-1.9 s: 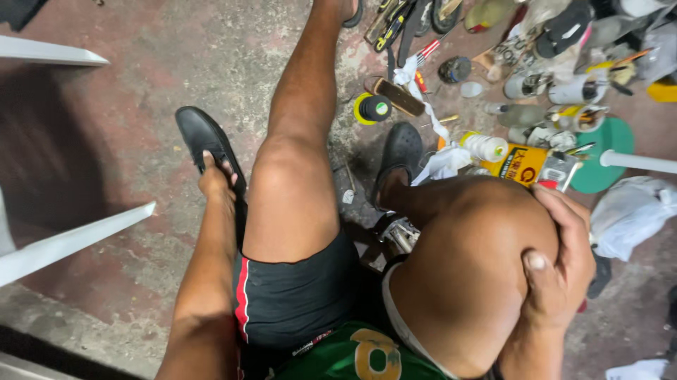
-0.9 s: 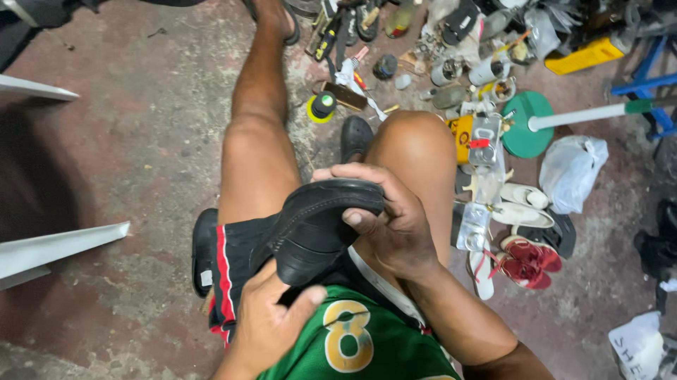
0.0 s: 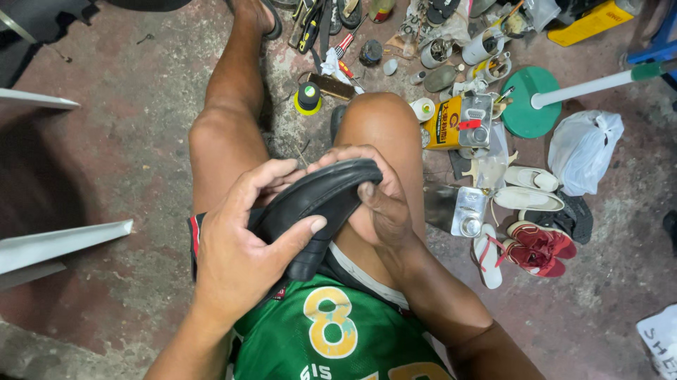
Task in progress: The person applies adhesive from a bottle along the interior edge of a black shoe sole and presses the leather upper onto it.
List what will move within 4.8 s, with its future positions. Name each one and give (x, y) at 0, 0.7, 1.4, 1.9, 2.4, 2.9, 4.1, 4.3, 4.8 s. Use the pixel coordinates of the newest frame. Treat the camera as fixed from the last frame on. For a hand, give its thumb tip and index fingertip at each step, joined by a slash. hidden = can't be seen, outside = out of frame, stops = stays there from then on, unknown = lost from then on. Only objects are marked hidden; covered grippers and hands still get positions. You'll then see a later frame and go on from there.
black leather loafer: (312, 211) (305, 247) (301, 207) (293, 199) (280, 194) (283, 170) (291, 213) (283, 225) (272, 224)
translucent glue bottle with nozzle: (390, 66) (390, 66) (390, 66) (390, 66) (390, 66) (396, 76) (464, 116) (416, 153) (371, 179)
left hand: (317, 220)/(288, 163) (294, 196)/(302, 181) (316, 217)/(297, 167) (271, 169)/(281, 152) (226, 129)/(260, 131) (235, 123)/(267, 129) (219, 166)/(256, 151) (231, 200)/(257, 169) (252, 225)/(259, 180)
right hand: (367, 185)/(341, 156) (364, 174)/(336, 151) (324, 206)/(322, 170) (364, 191)/(364, 138) (421, 103)/(419, 98) (388, 80)/(402, 75) (466, 136)/(475, 112) (416, 168)/(429, 141) (374, 196)/(397, 153)

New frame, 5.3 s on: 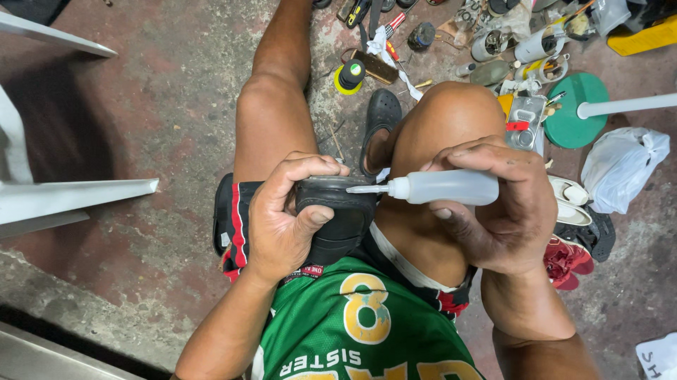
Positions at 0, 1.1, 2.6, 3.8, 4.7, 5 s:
translucent glue bottle with nozzle: (441, 188) (442, 186) (451, 190) stops
left hand: (329, 217)/(331, 168) (334, 214)/(336, 169) (339, 213)/(338, 168) stops
right hand: (429, 204)/(466, 156) (420, 200)/(458, 152) (423, 208)/(462, 154) (423, 217)/(447, 157) (429, 212)/(445, 159) (428, 213)/(446, 161)

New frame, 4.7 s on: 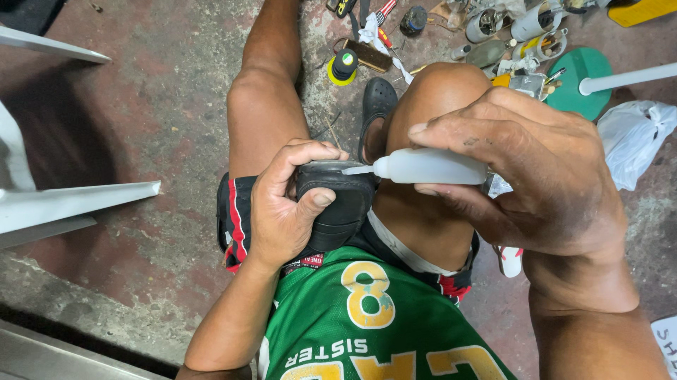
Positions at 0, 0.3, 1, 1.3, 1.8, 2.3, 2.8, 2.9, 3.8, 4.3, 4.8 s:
translucent glue bottle with nozzle: (428, 167) (427, 167) (436, 163) (429, 163) (440, 166) (430, 168) (434, 165) (429, 164) (383, 160) (381, 168) (375, 176)
left hand: (331, 199)/(331, 156) (332, 199)/(330, 156) (322, 195)/(326, 153) (320, 195)/(325, 152) (316, 194)/(324, 153) (310, 190)/(322, 151) (302, 186)/(319, 149) (302, 186)/(319, 149) (305, 183)/(328, 157) (333, 190)/(332, 170) (331, 182)/(325, 169)
right hand: (418, 191)/(427, 132) (417, 192)/(428, 134) (418, 183)/(449, 127) (413, 188)/(434, 127) (421, 185)/(445, 134) (415, 187)/(438, 139) (417, 179)/(443, 131) (415, 181)/(437, 133) (361, 179)/(374, 138) (351, 201)/(370, 148) (345, 195)/(365, 156)

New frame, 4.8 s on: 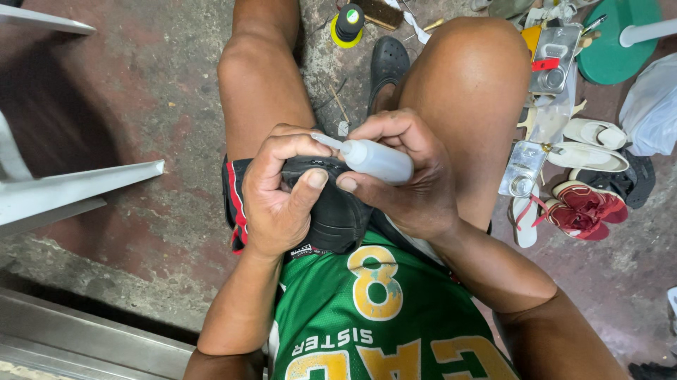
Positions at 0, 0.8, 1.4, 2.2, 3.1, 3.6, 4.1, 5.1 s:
black leather loafer: (332, 205) (335, 212) (337, 212) (344, 217) (346, 202) (338, 192) (336, 183) (321, 173)
translucent glue bottle with nozzle: (374, 160) (375, 148) (379, 147) (397, 149) (397, 144) (384, 139) (385, 127) (373, 128)
left hand: (325, 170)/(320, 155) (340, 189)/(328, 167) (348, 208)/(330, 168) (328, 201)/(338, 173) (350, 208)/(318, 127) (359, 187)/(298, 115) (347, 157)/(300, 93) (295, 111)/(295, 84)
right hand: (343, 183)/(362, 138) (360, 169)/(362, 131) (369, 170)/(366, 131) (394, 168)/(386, 135) (385, 163)/(385, 123) (358, 164)/(372, 116) (357, 148)/(374, 98) (345, 161)/(353, 101)

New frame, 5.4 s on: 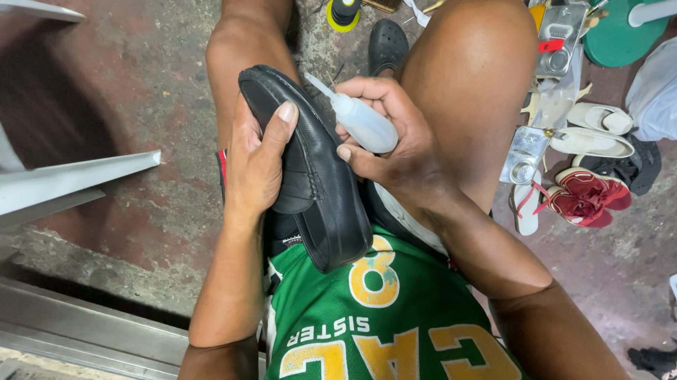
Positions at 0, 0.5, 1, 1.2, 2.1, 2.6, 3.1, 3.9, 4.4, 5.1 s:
black leather loafer: (311, 171) (317, 185) (329, 188) (328, 198) (317, 229) (318, 228) (319, 221) (282, 225) (293, 220) (314, 188)
translucent glue bottle with nozzle: (363, 122) (375, 99) (395, 106) (399, 115) (386, 128) (383, 129) (385, 125) (430, 117) (431, 137) (395, 121)
left hand: (288, 106)/(286, 88) (321, 149)/(288, 91) (317, 162)/(304, 101) (280, 154)/(314, 139) (299, 192)/(298, 176) (305, 189)/(292, 178) (301, 178)/(312, 159) (310, 167)/(296, 143) (315, 173)/(298, 147) (313, 150)/(314, 131)
right hand: (337, 155)/(339, 93) (347, 133)/(359, 75) (367, 136)/(378, 81) (377, 142)/(382, 89) (374, 164)/(366, 104) (369, 163)/(362, 106) (369, 159)/(365, 103) (423, 133)/(431, 102) (422, 149)/(442, 117) (410, 123)/(405, 88)

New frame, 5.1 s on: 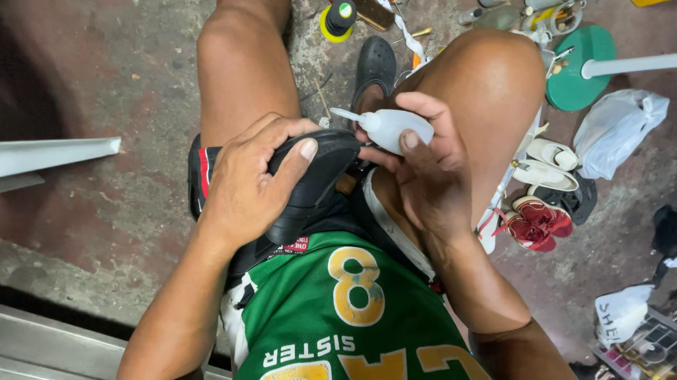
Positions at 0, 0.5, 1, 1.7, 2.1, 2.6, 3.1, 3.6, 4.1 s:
translucent glue bottle with nozzle: (395, 129) (394, 133) (405, 137) (398, 140) (399, 141) (404, 140) (402, 143) (405, 145) (408, 146)
left hand: (314, 146)/(316, 128) (320, 150)/(316, 128) (323, 150)/(319, 121) (325, 146)/(319, 118) (328, 146)/(320, 118) (332, 149)/(323, 120) stops
right hand: (410, 132)/(405, 100) (408, 138)/(404, 100) (398, 146)/(422, 113) (391, 151)/(413, 114) (392, 149)/(415, 115) (397, 148)/(421, 114) (396, 150)/(418, 117) (396, 151)/(424, 119) (400, 152)/(427, 116)

